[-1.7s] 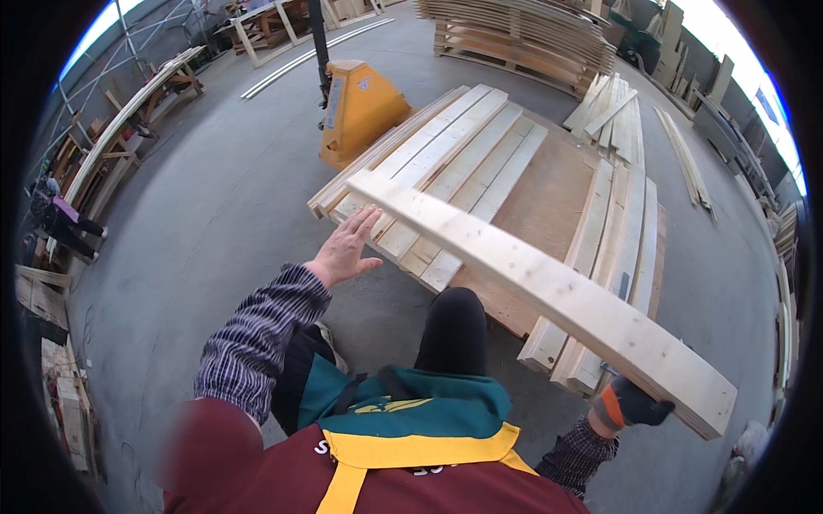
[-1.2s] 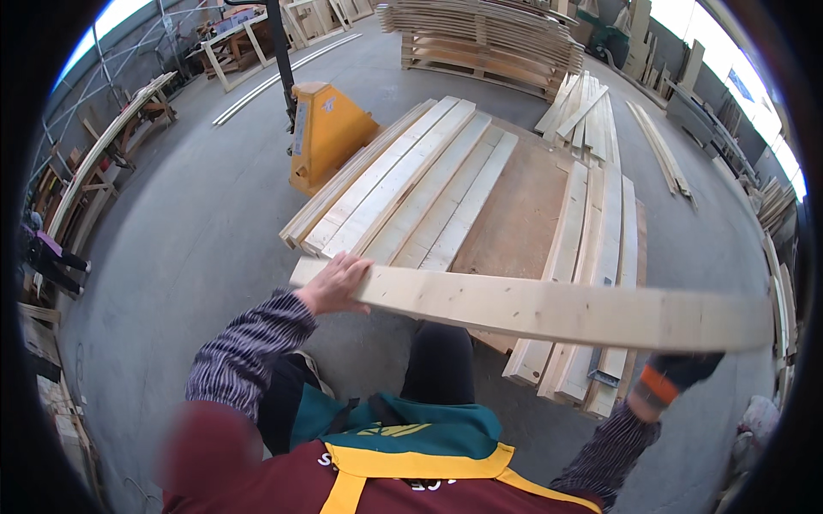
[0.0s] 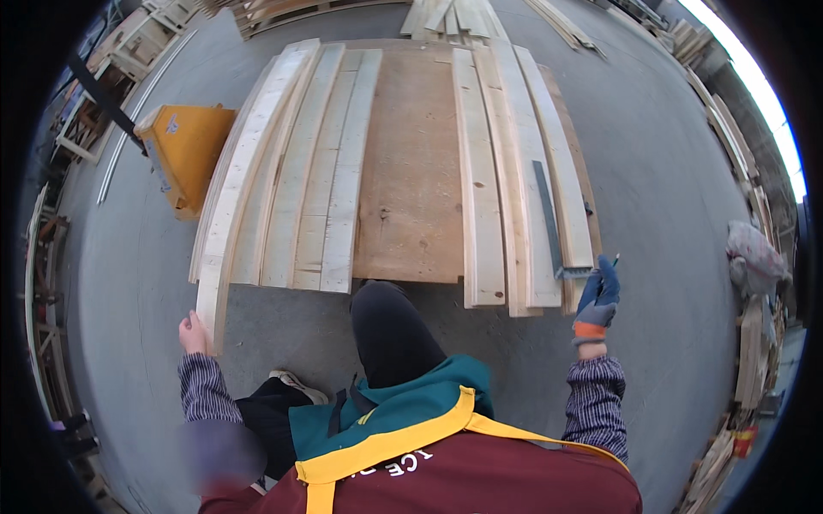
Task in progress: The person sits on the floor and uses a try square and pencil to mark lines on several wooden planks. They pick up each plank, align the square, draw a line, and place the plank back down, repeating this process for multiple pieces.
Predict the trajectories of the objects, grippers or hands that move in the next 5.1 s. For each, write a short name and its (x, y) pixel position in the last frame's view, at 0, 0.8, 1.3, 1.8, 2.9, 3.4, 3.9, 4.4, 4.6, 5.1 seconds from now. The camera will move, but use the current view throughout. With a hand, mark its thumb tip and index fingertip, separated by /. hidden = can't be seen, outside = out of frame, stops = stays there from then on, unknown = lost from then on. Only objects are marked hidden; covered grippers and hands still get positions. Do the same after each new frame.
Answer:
pale wooden plank: (251, 161) (239, 226) (240, 222) (233, 225) (225, 242) (228, 240) (226, 242) stops
metal try square: (550, 229) (550, 229) (545, 223) (435, 212) (203, 358) stops
left hand: (192, 309)/(187, 318) (238, 344)/(247, 339) (244, 346)/(255, 339) (245, 344)/(254, 337) (251, 348)/(256, 343) (254, 353)/(257, 344) (252, 353)/(257, 346) (252, 354)/(257, 348) (252, 354)/(257, 349) (244, 355)/(254, 351)
right hand: (594, 274)/(601, 262) (572, 251)/(583, 257) (589, 240)/(590, 246) (547, 216)/(543, 213) (263, 330)/(266, 328) (259, 337)/(265, 337) stops

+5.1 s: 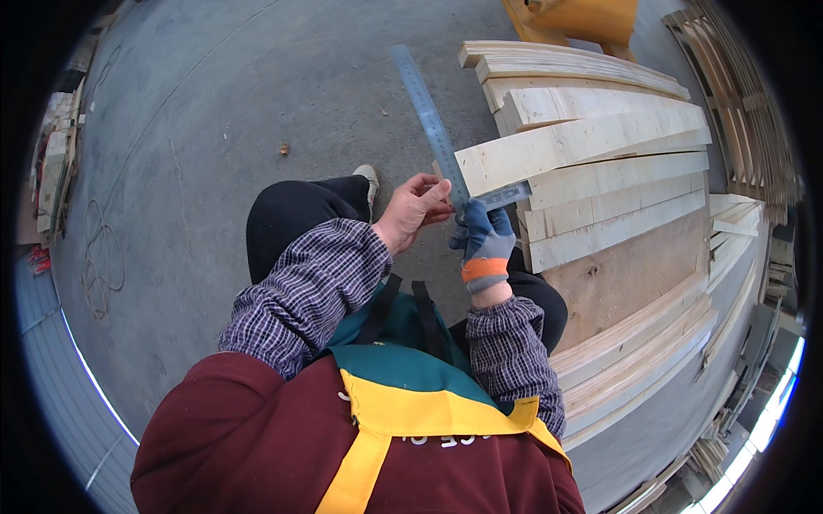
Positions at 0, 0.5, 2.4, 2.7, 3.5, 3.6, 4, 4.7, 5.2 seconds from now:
pale wooden plank: (586, 141) (588, 138) (585, 139) (585, 138) (585, 137) (585, 137) (587, 136) (585, 140) (627, 158)
metal try square: (438, 141) (442, 141) (446, 137) (446, 136) (446, 135) (445, 135) (447, 136) (527, 147) (590, 292)
dark green pencil: hidden (519, 233) (477, 186) (476, 175) (474, 166) (485, 183) (521, 168) hidden hidden
right hand: (474, 200)/(470, 199) (532, 235)/(526, 224) (490, 178)/(482, 176) (483, 167)/(478, 165) (478, 157)/(474, 157) (484, 173)/(477, 175) (539, 162)/(528, 154) (574, 218)/(569, 214) (582, 333)/(578, 324)

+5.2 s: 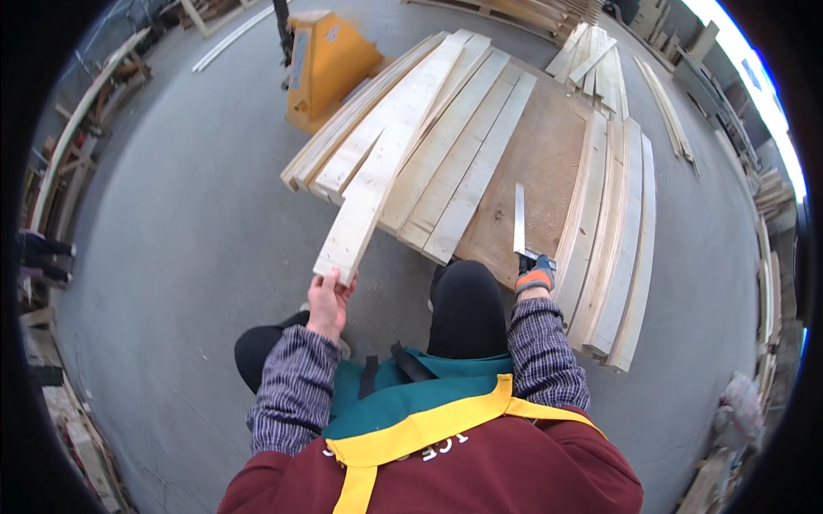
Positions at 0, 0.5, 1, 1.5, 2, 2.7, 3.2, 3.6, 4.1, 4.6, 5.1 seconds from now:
pale wooden plank: (396, 139) (424, 171) (437, 163) (542, 208) (592, 236) (593, 218) stops
pale wooden plank: (364, 134) (364, 134) (364, 134) (364, 134) (364, 134) (364, 134) (364, 134) (364, 134) (418, 111) (399, 195) (413, 220)
dark green pencil: hidden hidden hidden hidden (596, 315) (580, 308) (569, 304) (574, 359) (591, 404) hidden hidden
left hand: (333, 269)/(339, 262) (339, 366)/(338, 348) (346, 400)/(337, 378) (467, 326)/(467, 305) (535, 361)/(522, 353) (494, 317)/(498, 307) (379, 268)/(384, 257) (336, 233)/(324, 230) (377, 206)/(343, 189) (348, 332)/(318, 312) (298, 422)/(267, 409)
right hand: (542, 258)/(535, 256) (488, 230)/(480, 230) (391, 240)/(384, 239) (544, 214)/(530, 212) (541, 324)/(585, 298) (549, 303)/(570, 277) (540, 327)/(555, 301) (538, 369)/(557, 351) (556, 408)/(575, 395) (488, 246)/(499, 230) (384, 241)/(411, 237)

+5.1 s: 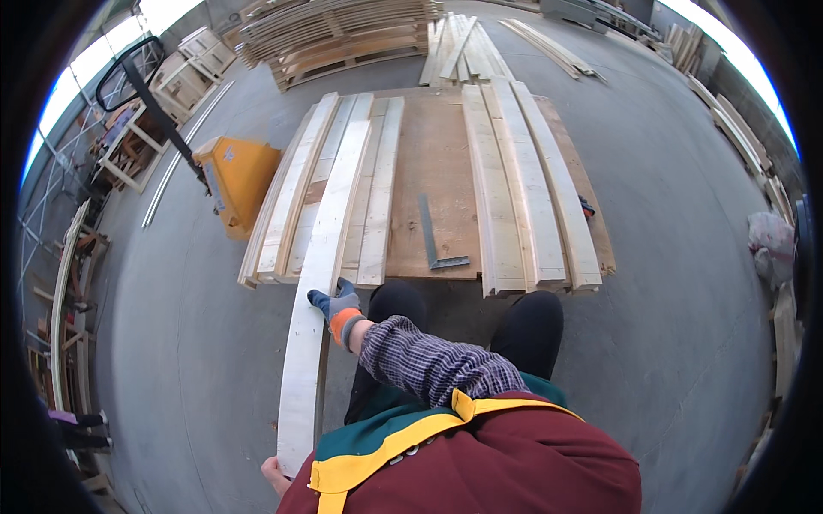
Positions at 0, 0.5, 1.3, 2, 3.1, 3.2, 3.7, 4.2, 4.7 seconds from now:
pale wooden plank: (321, 263) (489, 213) (512, 199) (522, 204) (549, 195) (551, 193) (527, 197) (539, 216) (538, 219)
metal try square: (428, 239) (428, 239) (426, 225) (436, 285) (640, 190) (641, 189) (650, 217) (636, 264) (610, 261)
left hand: (306, 460)/(277, 457) (396, 333)/(372, 295) (446, 268)/(430, 233) (418, 237)/(412, 231) (558, 175)/(551, 166) (557, 175)/(550, 169) (450, 195)/(443, 187) (482, 304)/(481, 291) (489, 307)/(484, 295)
right hand: (311, 290)/(336, 279) (500, 192)/(515, 193) (441, 274)/(443, 261) (450, 325)/(443, 307) (636, 229)/(629, 220) (637, 231)/(630, 221) (640, 247)/(634, 238) (622, 280)/(619, 278) (603, 267)/(609, 266)

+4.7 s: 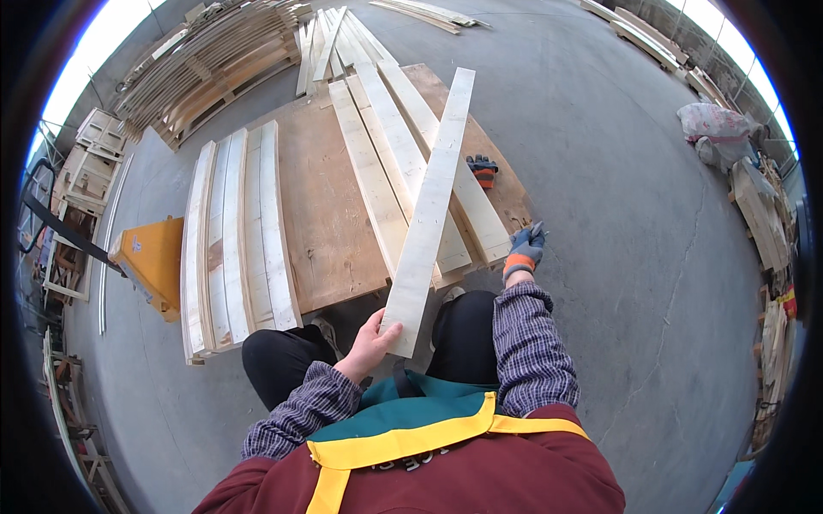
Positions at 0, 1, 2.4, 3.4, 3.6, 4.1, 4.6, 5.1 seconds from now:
pale wooden plank: (431, 206) (393, 202) (390, 201) (391, 206) (394, 203) (396, 195) (402, 195) (401, 203)
metal try square: (530, 221) (544, 233) (544, 229) (321, 296) (311, 305) (322, 299) (332, 289) (327, 284)
dark green pencil: hidden (548, 246) (552, 250) (362, 287) (359, 309) (499, 206) hidden hidden
left hand: (401, 325)/(395, 309) (334, 304)/(367, 291) (330, 308)/(364, 298) (328, 318)/(344, 308) (340, 316)/(348, 311) (342, 307)/(347, 304) (357, 295)/(360, 294) (357, 307)/(350, 289)
right hand: (526, 227)/(534, 223) (535, 241)/(540, 238) (537, 244)/(542, 240) (369, 298)/(350, 295) (370, 314)/(352, 313) (465, 225)/(483, 201) (393, 291)/(396, 279) (382, 292)/(382, 289)

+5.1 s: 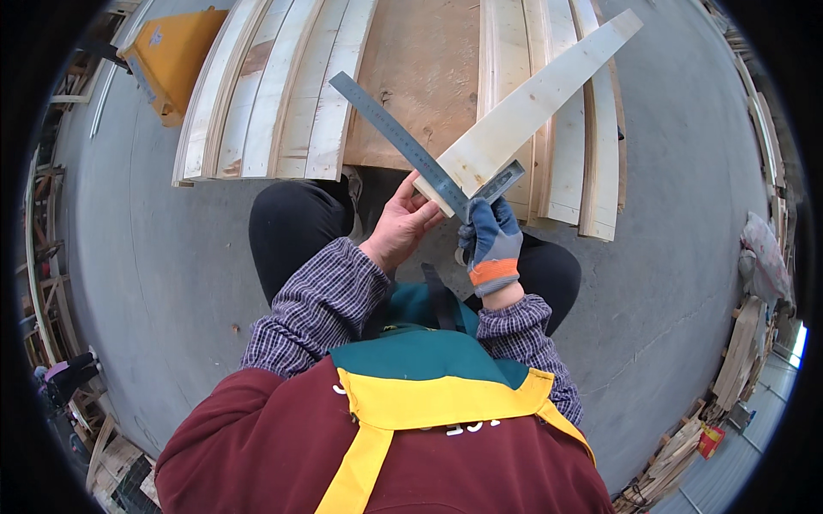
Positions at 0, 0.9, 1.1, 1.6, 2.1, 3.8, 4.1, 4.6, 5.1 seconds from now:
dark green pencil: hidden hidden hidden hidden (507, 211) (485, 186) (494, 194) (467, 166) (500, 196)
right hand: (480, 199)/(476, 191) (473, 201)/(472, 195) (473, 201)/(471, 196) (482, 207)/(488, 195) (501, 201)/(492, 189) (467, 174)/(460, 173) (480, 185)/(472, 186) (450, 161)/(446, 160) (495, 184)/(483, 181)

